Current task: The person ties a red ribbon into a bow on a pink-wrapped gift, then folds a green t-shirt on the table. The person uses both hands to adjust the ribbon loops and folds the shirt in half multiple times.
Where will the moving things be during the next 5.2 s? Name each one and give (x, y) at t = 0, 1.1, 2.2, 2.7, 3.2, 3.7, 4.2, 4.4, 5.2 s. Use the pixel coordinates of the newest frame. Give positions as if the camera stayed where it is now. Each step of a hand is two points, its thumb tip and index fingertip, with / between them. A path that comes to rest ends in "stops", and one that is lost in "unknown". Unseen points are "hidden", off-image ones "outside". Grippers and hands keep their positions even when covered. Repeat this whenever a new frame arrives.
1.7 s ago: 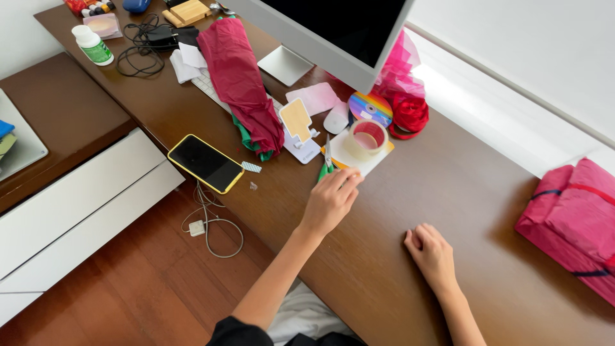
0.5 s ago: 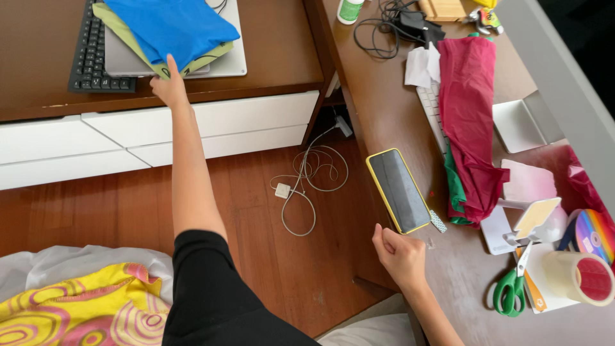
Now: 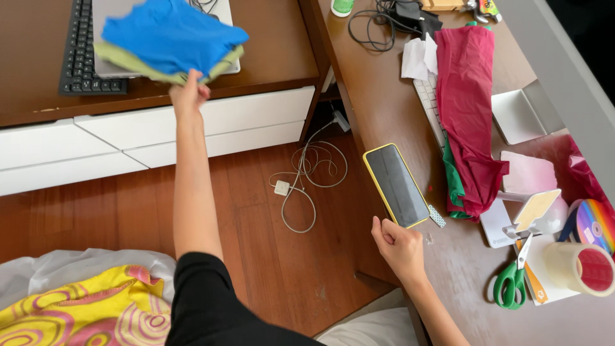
blue t-shirt: (175, 37) (553, 312) outside outside outside outside outside outside (425, 231)
light green t-shirt: (159, 69) (549, 238) outside outside outside stops
left hand: (198, 68)/(197, 73) (475, 307)/(489, 256) outside outside/(611, 336) outside/(596, 333) outside outside outside (502, 291)/(546, 299)
right hand: (376, 218)/(395, 239) outside/(558, 303) outside outside outside outside outside outside outside

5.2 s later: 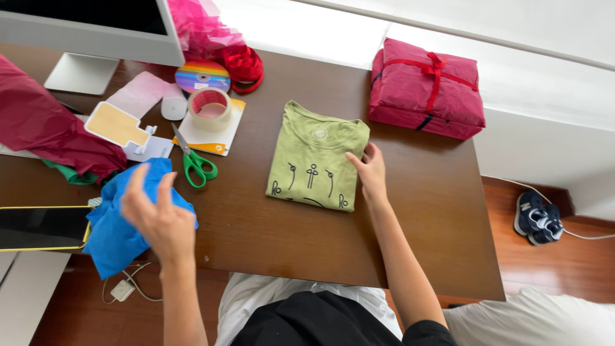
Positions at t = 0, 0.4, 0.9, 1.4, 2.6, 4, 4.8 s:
blue t-shirt: (125, 219) (145, 210) stops
light green t-shirt: (316, 159) (318, 170) (325, 171) (337, 171) (348, 187) stops
left hand: (164, 198)/(171, 174) (319, 134)/(320, 132) (325, 147)/(326, 133) (335, 153)/(335, 141) (313, 208)/(316, 181) (277, 214)/(270, 177) (249, 209)/(249, 200)
right hand: (348, 154)/(366, 141) (336, 168)/(333, 147) (335, 153)/(344, 134) (362, 156)/(358, 138) (376, 202)/(380, 175) (392, 219)/(402, 189) (354, 203)/(355, 184)

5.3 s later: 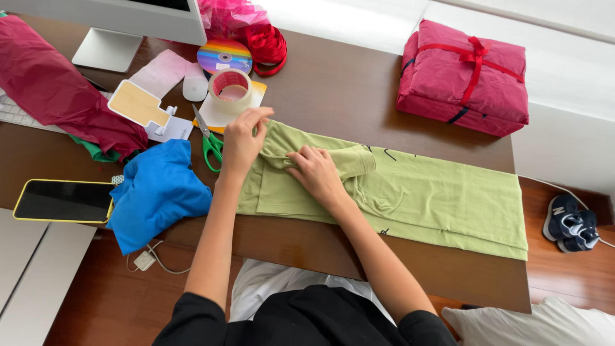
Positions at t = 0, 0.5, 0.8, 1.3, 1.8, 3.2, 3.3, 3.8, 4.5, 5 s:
light green t-shirt: (380, 190) (382, 187) (384, 187) (377, 186) (387, 189) (378, 178) (382, 176) (367, 175) (389, 159) (384, 156)
left hand: (262, 124)/(270, 110) (271, 128)/(270, 105) (268, 121)/(266, 112) (253, 121)/(260, 114) (282, 137)/(275, 130) (295, 148)/(292, 139) (297, 147)/(292, 138) (349, 122)/(351, 112) (304, 156)/(299, 143) (305, 127)/(303, 117)
right hand: (287, 173)/(289, 154) (325, 131)/(327, 138) (289, 176)/(289, 164) (285, 175)/(280, 164) (341, 130)/(341, 137) (449, 213)/(457, 185) (463, 220)/(465, 195) (492, 221)/(490, 209) (441, 186)/(447, 170) (462, 185)/(472, 180)

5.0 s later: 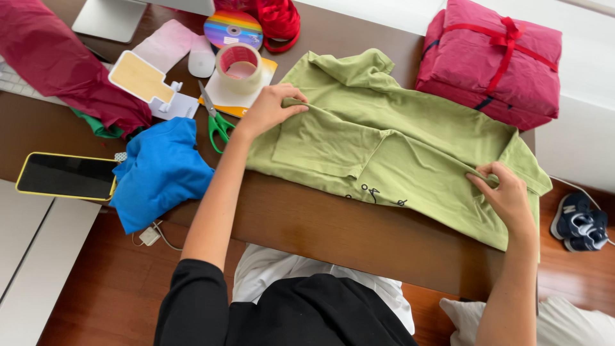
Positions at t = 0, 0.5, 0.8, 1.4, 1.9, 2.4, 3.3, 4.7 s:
light green t-shirt: (389, 144) (393, 143) (387, 146) (389, 145) (382, 145) (398, 147) (401, 149) (369, 146)
left hand: (308, 110)/(306, 99) (282, 135)/(283, 104) (271, 142)/(266, 117) (267, 151)/(269, 134) (254, 144)/(251, 142) (259, 162)/(262, 147) (276, 174)/(284, 160) (315, 197)/(316, 191)
right hand: (469, 178)/(480, 172) (482, 193)/(498, 184) (496, 194)/(518, 188) (539, 193)/(564, 177) (505, 239)/(497, 228) (414, 228)/(413, 210) (380, 222)/(379, 215) (542, 206)/(544, 204)

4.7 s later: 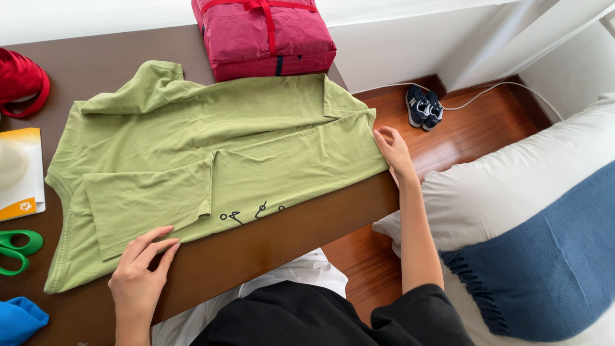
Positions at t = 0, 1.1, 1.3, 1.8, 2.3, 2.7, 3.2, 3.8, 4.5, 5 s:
light green t-shirt: (211, 159) (216, 157) (219, 154) (211, 160) (215, 160) (216, 158) (216, 154) (216, 154) (230, 154) (236, 156)
left hand: (175, 243)/(173, 237) (170, 243)/(169, 238) (172, 242)/(170, 237) (111, 241)/(96, 229) (108, 240)/(107, 231) (111, 242)/(102, 229) (139, 177)/(132, 156) (135, 171)/(110, 148) (145, 81)/(109, 68) (133, 79)/(128, 76)
right hand: (376, 132)/(378, 128) (389, 141)/(384, 146) (390, 139)/(392, 138) (271, 182)/(262, 162) (214, 211)/(207, 203) (219, 209)/(212, 201) (187, 208)/(166, 180) (209, 190)/(194, 159) (335, 106)/(339, 97) (340, 99)/(342, 96)

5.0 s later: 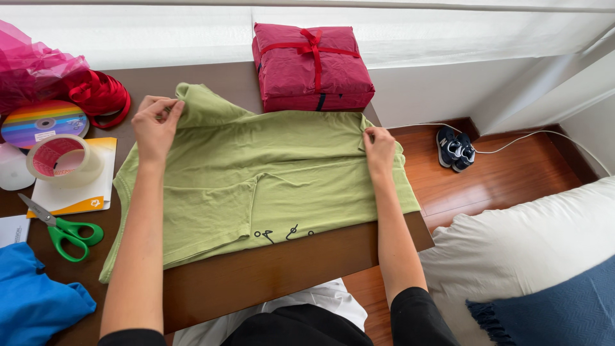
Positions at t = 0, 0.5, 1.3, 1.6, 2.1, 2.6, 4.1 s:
light green t-shirt: (264, 178) (258, 199) (261, 208) (257, 208) (255, 205) (254, 208) (255, 201)
left hand: (183, 104)/(179, 101) (145, 215)/(144, 208) (176, 251)/(174, 247) (175, 233)/(174, 225) (210, 208)/(209, 183) (208, 211)/(208, 187) (103, 177)/(108, 173)
right hand: (365, 131)/(367, 129) (422, 175)/(420, 168) (422, 187)/(412, 180) (419, 197)/(405, 187) (432, 187)/(424, 175) (427, 157)/(406, 155) (304, 156)/(307, 144)

